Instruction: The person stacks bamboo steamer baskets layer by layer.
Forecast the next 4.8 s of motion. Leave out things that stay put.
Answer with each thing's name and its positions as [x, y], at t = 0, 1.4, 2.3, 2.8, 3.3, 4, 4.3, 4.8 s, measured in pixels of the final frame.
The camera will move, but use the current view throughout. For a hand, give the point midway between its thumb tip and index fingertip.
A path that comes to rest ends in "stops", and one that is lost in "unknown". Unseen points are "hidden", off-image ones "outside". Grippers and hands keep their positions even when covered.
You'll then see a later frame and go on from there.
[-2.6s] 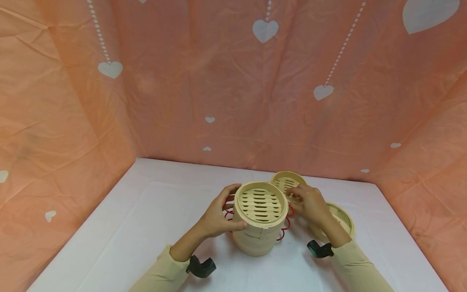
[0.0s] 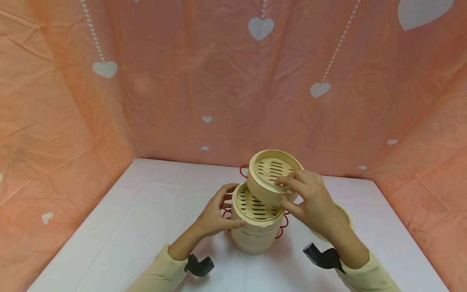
bamboo steamer basket with red handles: [274, 174] [260, 190] stops
left hand: [240, 203] [240, 204] [240, 204] [239, 192] [242, 189] stops
right hand: [277, 191] [262, 210] [264, 210] [281, 196] [301, 192] [305, 205] [306, 209] [314, 219]

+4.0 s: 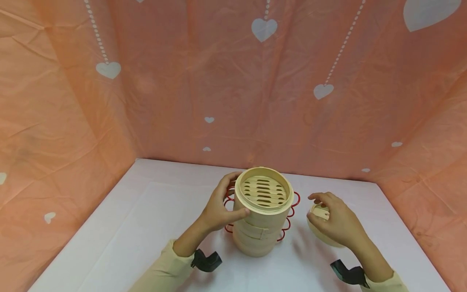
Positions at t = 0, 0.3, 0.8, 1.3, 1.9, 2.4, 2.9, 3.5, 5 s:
woven bamboo steamer lid: [329, 223] [329, 223] [329, 223] [329, 223] [329, 223] [331, 221] [331, 221] [332, 220] [326, 191]
right hand: [307, 207] [309, 212] [316, 221] [319, 230] [320, 235] [322, 236] [322, 235] [326, 229] [327, 204]

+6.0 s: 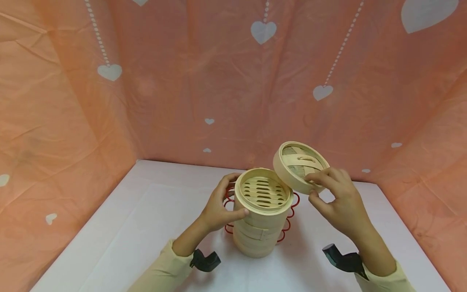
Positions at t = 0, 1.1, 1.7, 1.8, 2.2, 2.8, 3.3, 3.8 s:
woven bamboo steamer lid: [301, 167] [268, 177] [264, 182] stops
right hand: [308, 187] [274, 199] [271, 205] stops

